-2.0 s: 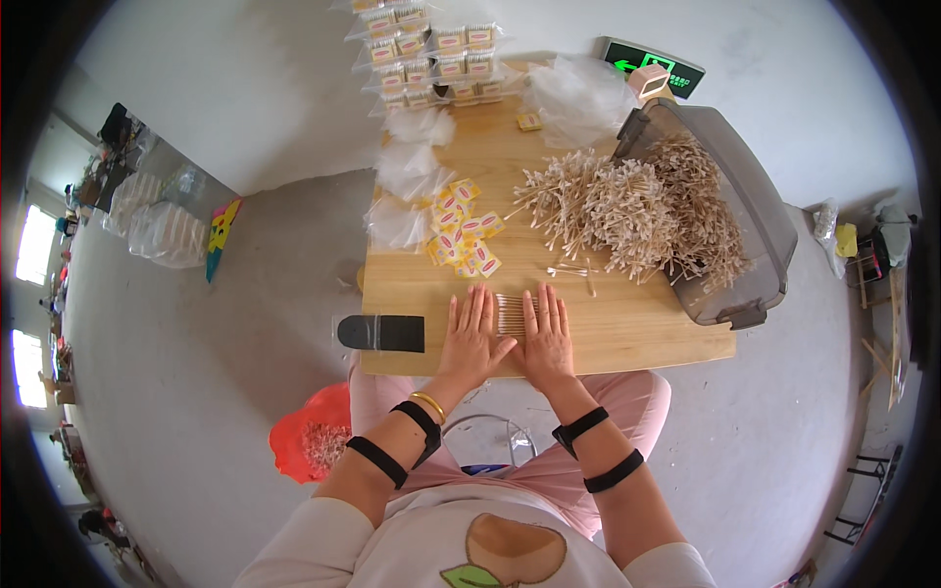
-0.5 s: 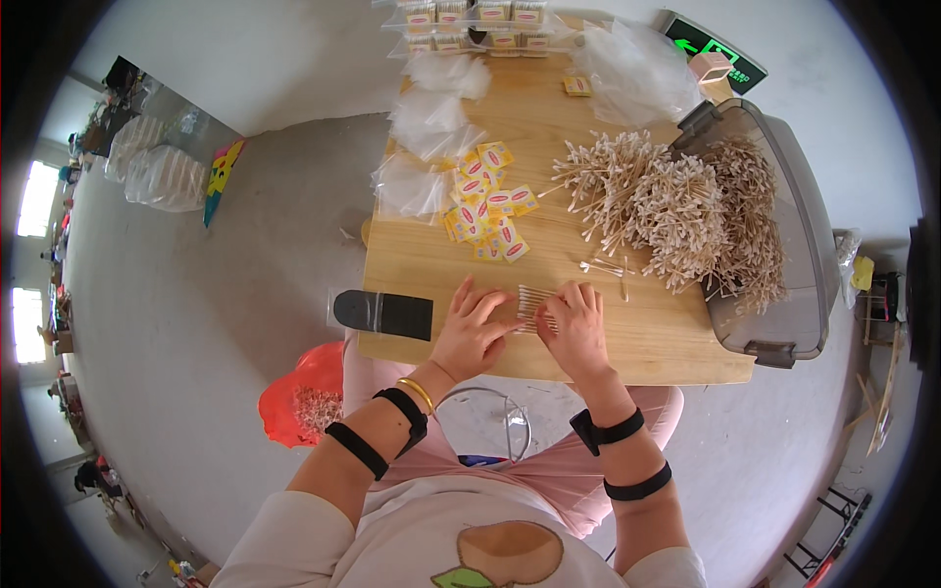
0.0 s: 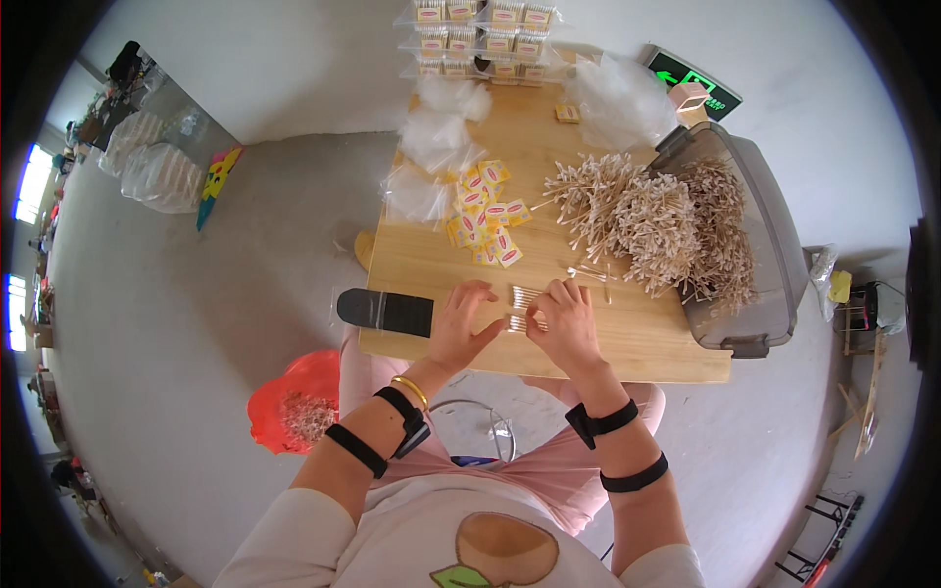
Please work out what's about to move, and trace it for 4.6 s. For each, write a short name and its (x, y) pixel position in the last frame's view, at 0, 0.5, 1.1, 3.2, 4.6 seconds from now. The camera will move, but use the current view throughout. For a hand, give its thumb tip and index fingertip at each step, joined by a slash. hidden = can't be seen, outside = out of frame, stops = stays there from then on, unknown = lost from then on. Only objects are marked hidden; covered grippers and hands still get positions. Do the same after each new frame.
single cotton swab: (526, 312) (495, 378) (482, 402) hidden hidden
single cotton swab: hidden hidden hidden (525, 326) (507, 376)
left hand: (502, 321)/(501, 304) (487, 380)/(485, 376) (464, 405)/(457, 400) (505, 363)/(523, 324) (498, 384)/(498, 370)
right hand: (533, 320)/(535, 316) (503, 385)/(508, 379) (497, 410)/(503, 405) (535, 325)/(538, 321) (536, 380)/(535, 379)

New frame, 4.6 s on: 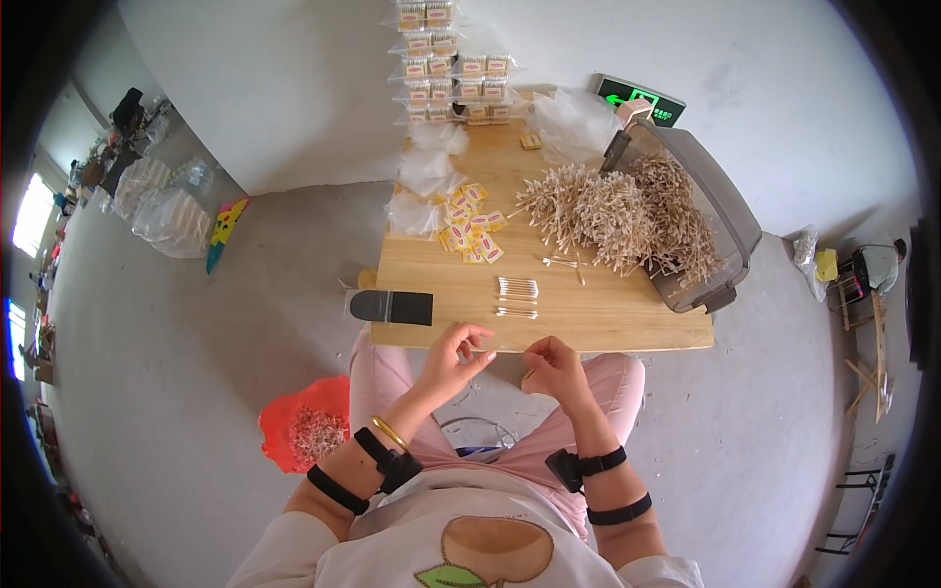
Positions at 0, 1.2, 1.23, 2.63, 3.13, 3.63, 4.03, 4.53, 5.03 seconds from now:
left hand: (492, 353)/(490, 342) (486, 302)/(489, 294) (486, 302)/(489, 294) (492, 303)/(489, 295) (493, 304)/(489, 294) (490, 308)/(489, 298) (487, 303)/(488, 297) (489, 304)/(488, 297) (488, 316)/(485, 293)
right hand: (526, 356)/(526, 357) (532, 338)/(528, 322) (531, 338)/(527, 322) (530, 312)/(524, 298) (527, 304)/(521, 291) (535, 305)/(529, 290) (565, 274)/(565, 266) (526, 303)/(523, 290) (539, 331)/(554, 291)

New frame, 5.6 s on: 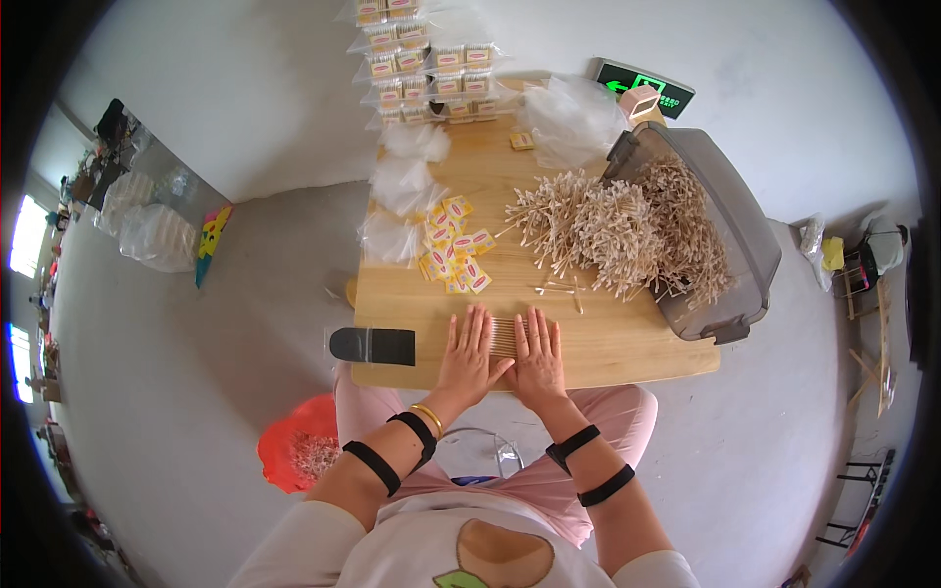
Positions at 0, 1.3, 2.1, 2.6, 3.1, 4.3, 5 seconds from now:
single cotton swab: hidden hidden (489, 329) (370, 371) hidden hidden hidden
left hand: (512, 361)/(488, 313) (499, 362)/(500, 329) (479, 345)/(470, 336) (369, 377)/(363, 375) (299, 460)/(296, 461) (507, 367)/(483, 317) (494, 362)/(480, 318)
right hand: (502, 363)/(521, 317) (515, 330)/(515, 327) (501, 339)/(501, 334) (558, 296)/(561, 291) (520, 325)/(521, 322) (512, 367)/(532, 323) (503, 363)/(519, 320)

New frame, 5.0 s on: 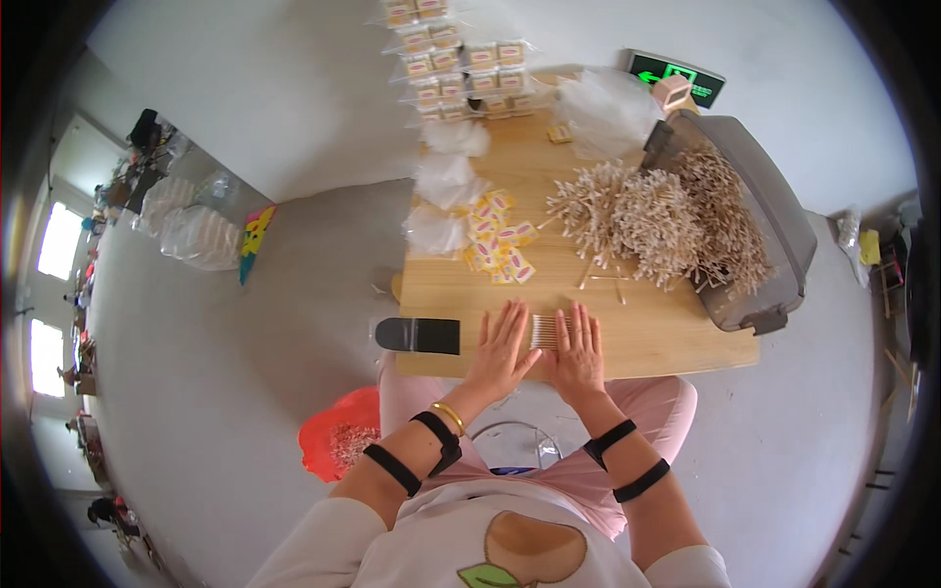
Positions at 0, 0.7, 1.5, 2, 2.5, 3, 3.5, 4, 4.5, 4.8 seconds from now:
row of cotton swabs: (544, 332) (490, 336) (492, 334) (479, 331) (441, 332) (422, 335) stops
small clear plastic bag: (394, 334) (394, 334) (394, 334) (405, 335) (415, 333) (400, 333) stops
yellow paper label: hidden (477, 259) (485, 327) (474, 327) (435, 327) (419, 329) stops
left hand: (536, 352)/(522, 308) (478, 260)/(468, 253) (488, 319)/(477, 312) (420, 333)/(408, 335) (417, 331)/(411, 329) (408, 329)/(396, 317) (415, 335)/(406, 327) stops
right hand: (545, 353)/(561, 310) (488, 353)/(500, 312) (488, 350)/(498, 309) (475, 348)/(479, 310) (440, 346)/(440, 312) (421, 353)/(426, 313) (434, 358)/(451, 311) (433, 354)/(442, 315) (441, 342)/(442, 336) (443, 342)/(443, 340)

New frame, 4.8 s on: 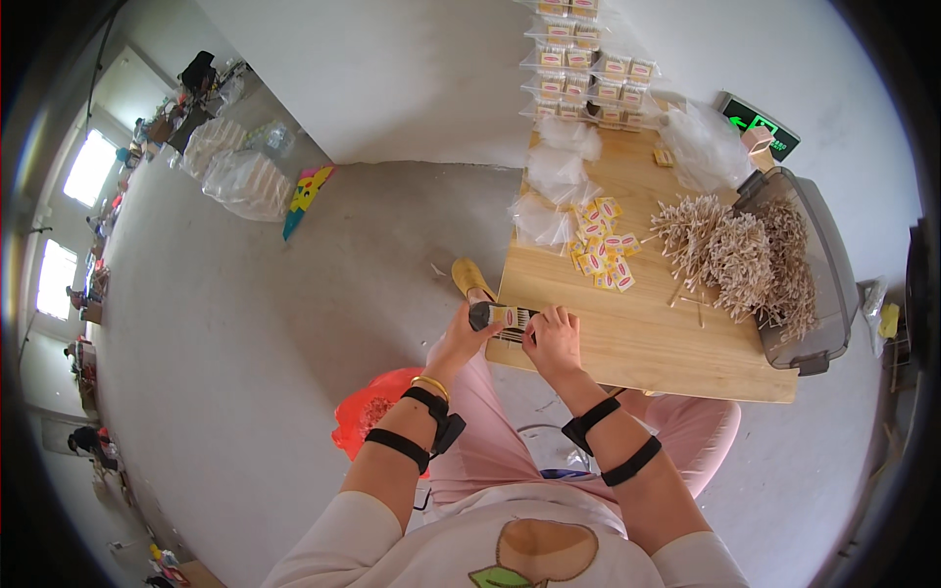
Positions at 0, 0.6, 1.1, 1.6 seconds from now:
left hand: (503, 323)/(480, 309) (504, 322)/(481, 310) (504, 323)/(481, 310) (492, 307)/(481, 308)
right hand: (530, 335)/(532, 333) (531, 330)/(534, 326) (529, 330)/(536, 328) (527, 356)/(546, 311)

